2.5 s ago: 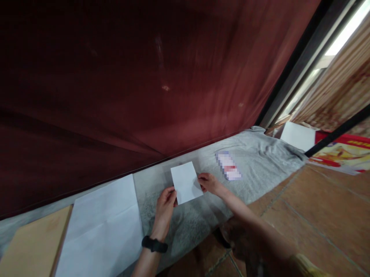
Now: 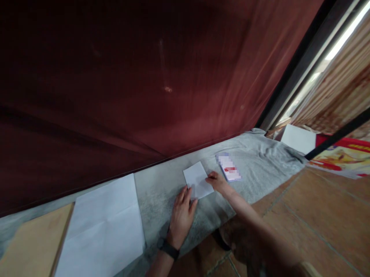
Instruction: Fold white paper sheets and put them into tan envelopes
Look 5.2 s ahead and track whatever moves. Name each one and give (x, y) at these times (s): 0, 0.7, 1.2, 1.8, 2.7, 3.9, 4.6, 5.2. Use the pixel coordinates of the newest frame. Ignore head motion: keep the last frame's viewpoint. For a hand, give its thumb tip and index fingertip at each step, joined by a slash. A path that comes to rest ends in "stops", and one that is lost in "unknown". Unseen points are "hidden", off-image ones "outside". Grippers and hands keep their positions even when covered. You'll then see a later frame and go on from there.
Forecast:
folded white paper sheet: (198, 181) (189, 189) (182, 189) (181, 193) (183, 192) (183, 191) (180, 198) (183, 199)
left hand: (194, 200)/(193, 189) (178, 194)/(177, 185) (173, 197)/(165, 183) (170, 195)/(169, 184) (176, 207)/(172, 193) (178, 207)/(177, 197) (169, 190)/(169, 191) (166, 192)/(169, 192)
right hand: (207, 179)/(208, 180) (197, 183)/(199, 182) (198, 181)/(197, 178) (181, 199)/(179, 186) (192, 196)/(192, 182) (191, 195)/(191, 182) (191, 187)/(188, 187) (193, 185)/(186, 180)

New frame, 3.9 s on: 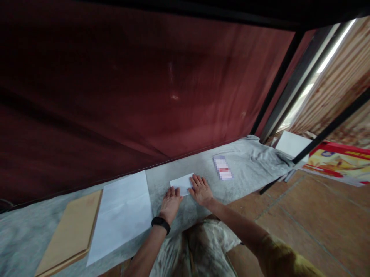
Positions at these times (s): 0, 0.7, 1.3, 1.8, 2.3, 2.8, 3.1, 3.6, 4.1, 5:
folded white paper sheet: (183, 185) (180, 189) (183, 192) (182, 192) (181, 187) (187, 187) (188, 185) (193, 185) (181, 182) (183, 184)
left hand: (179, 198)/(179, 190) (172, 182)/(172, 183) (170, 186)/(172, 186) (172, 192)/(172, 193) (179, 196)/(176, 198) (177, 192)/(175, 193) (180, 193)/(177, 194) (186, 196)/(183, 195) (179, 194)/(181, 192) (173, 190)/(170, 191)
right hand: (190, 189)/(190, 179) (189, 181)/(187, 182) (192, 181)/(186, 177) (184, 197)/(181, 188) (196, 187)/(193, 185) (194, 190)/(194, 191) (196, 187)/(196, 189) (191, 187)/(186, 188) (190, 186)/(189, 188) (192, 186)/(194, 188)

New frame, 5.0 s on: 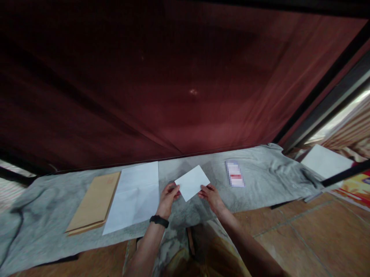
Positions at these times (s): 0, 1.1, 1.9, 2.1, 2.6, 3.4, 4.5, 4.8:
left hand: (182, 187)/(179, 186) (190, 193)/(187, 191) (183, 186)/(187, 189) (191, 188)/(192, 189) (189, 188)/(187, 188) unknown
right hand: (201, 186)/(203, 188) (199, 186)/(199, 185) (199, 190)/(198, 191) (194, 198)/(193, 197) (204, 188)/(200, 189) (199, 186)/(194, 183) (205, 189)/(204, 182) (200, 192)/(197, 183)

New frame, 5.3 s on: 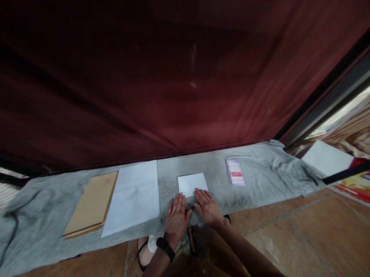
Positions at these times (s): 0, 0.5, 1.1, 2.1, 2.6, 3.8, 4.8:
left hand: (188, 210)/(186, 197) (188, 207)/(186, 196) (188, 207)/(186, 195) (200, 208)/(198, 194) (189, 209)/(186, 196) (183, 183)/(185, 179) (187, 190)/(184, 190)
right hand: (196, 205)/(193, 194) (187, 196)/(182, 189) (183, 189)/(180, 182) (205, 204)/(200, 194) (206, 202)/(201, 194) (206, 201)/(202, 192) (200, 193)/(198, 186)

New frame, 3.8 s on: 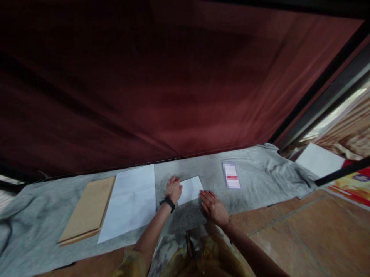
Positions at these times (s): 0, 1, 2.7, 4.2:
folded white paper sheet: (190, 190) (188, 187) (201, 186) (201, 186)
tan envelope: (90, 208) (90, 208) (90, 208) (117, 201)
left hand: (180, 187)/(182, 183) (184, 194)/(181, 194) (155, 197)/(157, 195) (129, 214)/(119, 219)
right hand: (203, 205)/(198, 196) (197, 197)/(195, 190) (208, 190)/(212, 192) (206, 195)/(211, 194)

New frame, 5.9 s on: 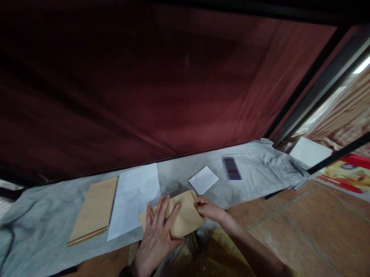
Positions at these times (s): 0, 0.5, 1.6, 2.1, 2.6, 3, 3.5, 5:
folded white paper sheet: (203, 180) (203, 180) (203, 180) (203, 180) (203, 180) (203, 180) (203, 180) (195, 192)
tan envelope: (173, 216) (170, 219) (171, 209) (173, 204) (172, 207) (171, 207) (164, 203) (160, 203)
left hand: (178, 232)/(178, 204) (172, 234)/(174, 205) (175, 222)/(179, 197) (176, 219)/(179, 194) (179, 221)/(184, 194) (181, 221)/(184, 193) (169, 214)/(173, 188) (162, 216)/(164, 186)
right hand: (190, 213)/(189, 215) (189, 215)/(188, 210) (189, 203)/(187, 204) (189, 202)/(187, 201) (189, 203)/(186, 202) (191, 202)/(187, 199) (189, 201)/(183, 195) (204, 187)/(204, 186)

